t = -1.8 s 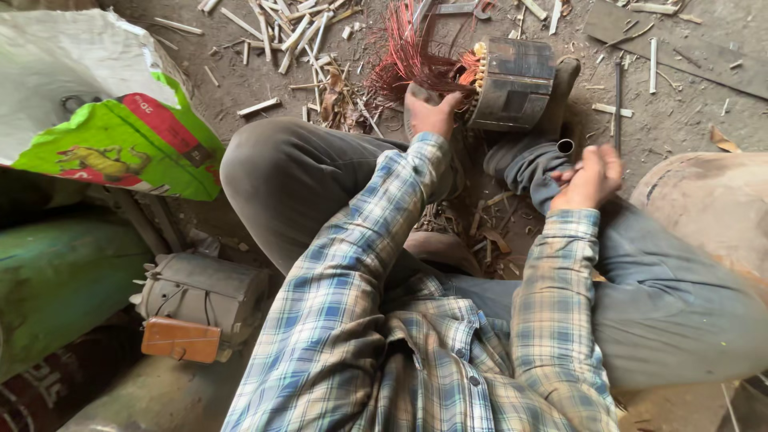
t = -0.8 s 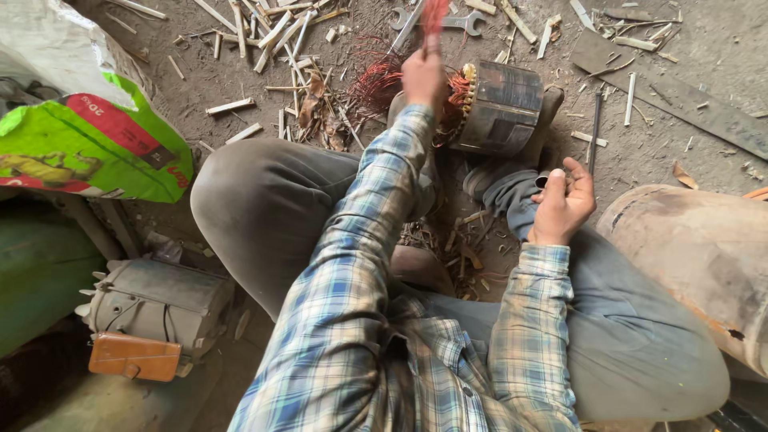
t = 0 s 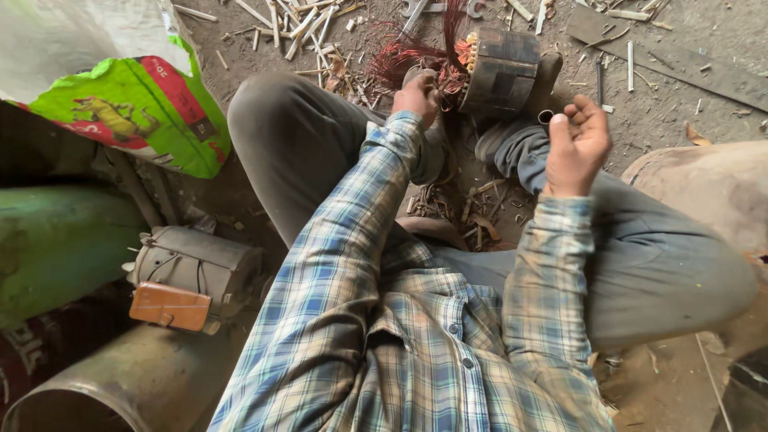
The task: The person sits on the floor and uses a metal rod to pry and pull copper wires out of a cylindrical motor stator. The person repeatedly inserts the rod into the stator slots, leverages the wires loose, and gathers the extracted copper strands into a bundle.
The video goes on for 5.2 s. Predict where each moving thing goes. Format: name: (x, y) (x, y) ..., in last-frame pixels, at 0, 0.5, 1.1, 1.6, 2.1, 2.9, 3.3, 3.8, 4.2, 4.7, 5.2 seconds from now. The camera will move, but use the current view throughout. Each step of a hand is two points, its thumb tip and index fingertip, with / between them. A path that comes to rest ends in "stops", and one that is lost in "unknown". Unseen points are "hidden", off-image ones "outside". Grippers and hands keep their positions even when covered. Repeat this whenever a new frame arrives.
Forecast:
left hand: (436, 85)/(431, 70) (430, 49)/(431, 62) (442, 77)/(450, 71) (430, 114)/(439, 110) (450, 126)/(448, 121) (449, 75)/(456, 65) (446, 78)/(446, 73) (425, 74)/(417, 75) (442, 97)/(442, 76) (435, 93)/(443, 83) (440, 8)/(433, 12)
right hand: (559, 113)/(576, 93) (692, 198)/(706, 188) (635, 192)/(644, 187) (587, 182)/(596, 176) (579, 183)/(587, 175) (557, 177)/(566, 163) (550, 180)/(560, 165) (556, 181)/(566, 167) (551, 182)/(561, 167) (540, 186)/(549, 169) (547, 188)/(558, 172)

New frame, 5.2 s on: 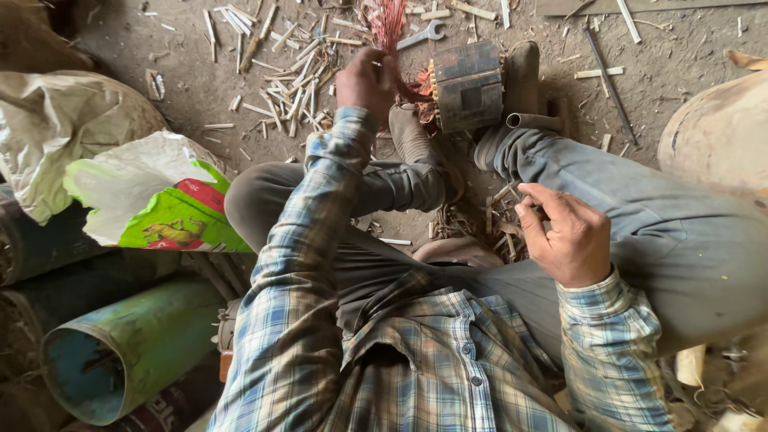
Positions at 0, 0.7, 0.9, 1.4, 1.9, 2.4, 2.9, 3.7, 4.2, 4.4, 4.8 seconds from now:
bundle of copper wire strands: hidden (443, 135) (441, 167) (412, 91) (419, 100) (499, 90) (499, 70) (448, 114) (421, 84) (409, 71) (422, 95)
left hand: (389, 58)/(386, 63) (428, 152)/(432, 153) (446, 182)/(455, 171) (412, 88)/(415, 85) (412, 76)/(416, 80) (367, 77)/(379, 85) (372, 70)/(387, 79) (454, 135)/(450, 103) (426, 97)/(431, 100) (420, 79)/(427, 76) (444, 103)/(448, 99)
right hand: (522, 201)/(527, 183) (520, 195)/(524, 179) (514, 195)/(517, 178) (536, 73)/(535, 61) (413, 115)/(417, 93) (532, 56)/(503, 76) (534, 29)/(501, 58) (478, 70)/(460, 79) (613, 57)/(618, 56) (604, 91)/(618, 83) (596, 101)/(615, 91)

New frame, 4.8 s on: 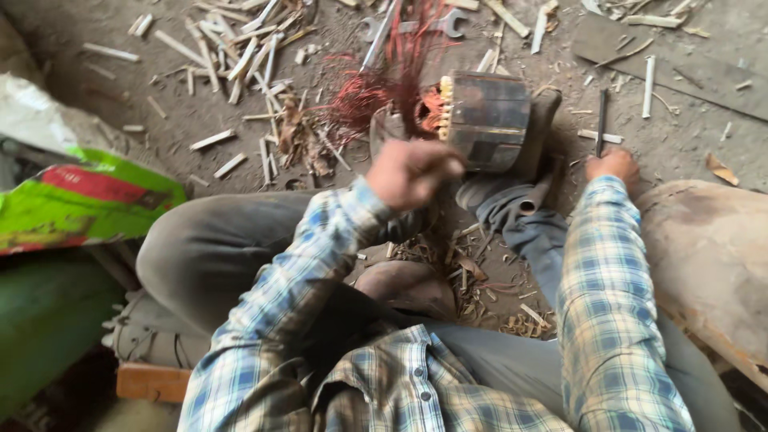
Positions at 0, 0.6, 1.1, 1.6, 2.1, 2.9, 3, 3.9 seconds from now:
thin metal rod: (600, 137) (657, 115) (556, 158) (497, 134) (468, 141) hidden hidden (495, 154)
bundle of copper wire strands: (434, 150) (463, 179) (419, 158) (411, 107) (402, 147) hidden hidden hidden
left hand: (459, 172)/(465, 167) (473, 192)/(476, 182) (432, 162)/(437, 158) (416, 105)/(427, 110) (387, 117)/(387, 120) (498, 169)/(494, 160) (498, 151)/(476, 160) (461, 141)/(463, 129)
right hand: (580, 154)/(599, 150) (661, 125)/(662, 120) (566, 162)/(568, 153) (467, 138)/(485, 142) (448, 144)/(464, 136) (444, 166)/(450, 154) (415, 147)/(429, 171) (476, 145)/(482, 165)

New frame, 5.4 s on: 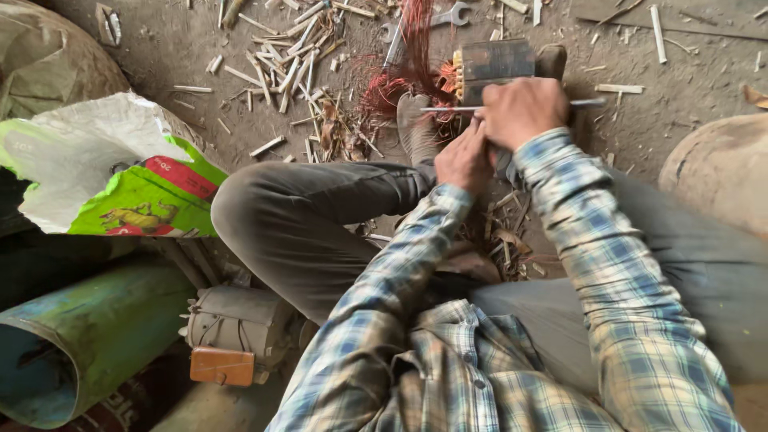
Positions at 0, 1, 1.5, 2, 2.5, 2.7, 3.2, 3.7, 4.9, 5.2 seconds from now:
thin metal rod: (514, 107) (485, 90) (430, 54) (436, 39) (437, 39) (423, 32) (414, 21) (407, 43) (372, 33) (413, 31)
hammer with metal pipe handle: hidden hidden (555, 131) (539, 132) (574, 143) (605, 166) (449, 157) (437, 161) (425, 155) (579, 137)
bundle of copper wire strands: (462, 120) (448, 103) (442, 101) (449, 82) (452, 88) (444, 87) (437, 79) (430, 74) (422, 73) (432, 87)
left hand: (485, 139)/(482, 122) (454, 114)/(452, 105) (450, 73)/(451, 75) (453, 40)/(442, 68) (444, 50)/(428, 78) (433, 37)/(423, 71) (432, 31)/(422, 66) (435, 43)/(423, 70) (441, 76)/(405, 72) (424, 42)/(417, 77)
right hand: (484, 107)/(506, 117) (465, 117)/(485, 120) (569, 134)/(589, 127) (539, 113)/(572, 120) (564, 151)/(596, 114) (579, 186)/(654, 150) (434, 170)/(449, 139) (429, 166)/(451, 126) (406, 175)/(422, 132) (544, 135)/(595, 129)

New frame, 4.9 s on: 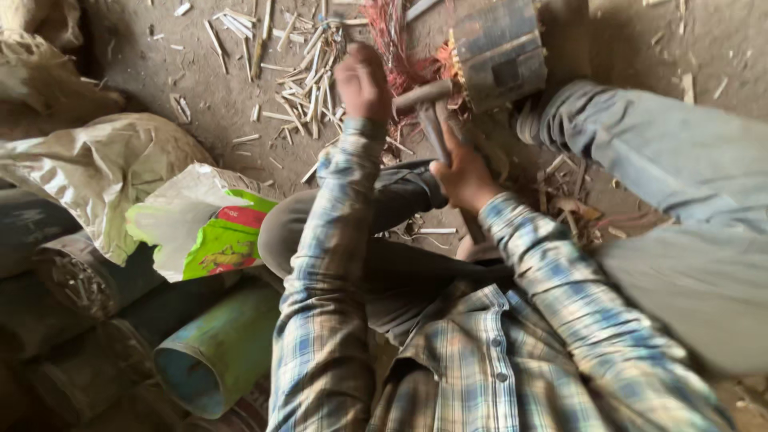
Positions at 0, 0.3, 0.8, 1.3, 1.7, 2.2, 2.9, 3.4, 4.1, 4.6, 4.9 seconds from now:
thin metal rod: (350, 54) (388, 36) (398, 35) (286, 99) (195, 135) (267, 117) (192, 164) (401, 151) (518, 109) (385, 87) (519, 88)
hammer with metal pipe handle: (444, 146) (618, 78) (490, 100) (377, 176) (598, 53) (617, 64) stops
bundle of copper wire strands: (410, 72) (428, 80) (431, 83) (366, 117) (308, 148) (478, 58) (529, 115) outside hidden hidden hidden
left hand: (425, 71)/(398, 75) (402, 42)/(413, 73) (390, 50)/(403, 76) (273, 90)/(290, 116) (110, 105)/(182, 115) (206, 89)/(267, 103) (106, 167)/(146, 172) (396, 133)/(411, 104) (490, 103)/(525, 95) (428, 86)/(443, 58) (457, 93)/(454, 87)
right hand: (432, 171)/(440, 123) (576, 87)/(646, 57) (483, 101)/(504, 68) (366, 192)/(363, 135) (575, 65)/(642, 13) (449, 153)/(422, 114) (502, 166)/(494, 175) (748, 144)/(714, 127) outside unknown

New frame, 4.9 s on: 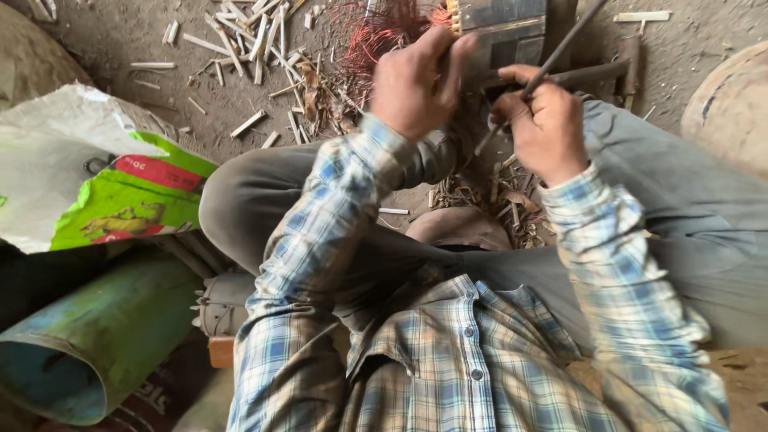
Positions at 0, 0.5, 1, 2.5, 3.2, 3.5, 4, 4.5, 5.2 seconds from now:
cylindrical motor stator: (500, 34) (500, 34) (500, 34) (498, 16) (498, 22) (497, 37) (495, 24) stops
thin metal rod: (540, 74) (479, 133) hidden (493, 144) (493, 144) (493, 144) (493, 144) (493, 144) hidden
thin bunch of copper wire strands: hidden hidden (429, 57) (159, 54) (479, 112) (504, 41) (495, 5) outside (480, 1)
left hand: (468, 65)/(461, 57) (404, 86)/(405, 68) (418, 76)/(407, 78) (151, 78)/(163, 75) (437, 51)/(426, 49) (429, 59)/(416, 62) (438, 73)/(433, 63) (436, 78)/(425, 74) (431, 88)/(429, 77)
right hand: (503, 105)/(500, 91) (475, 167)/(485, 159) (483, 86)/(486, 63) (453, 59)/outside (539, 15)/(523, 42) (502, 39)/(506, 61) outside (493, 1)/outside (500, 2)/(497, 10)

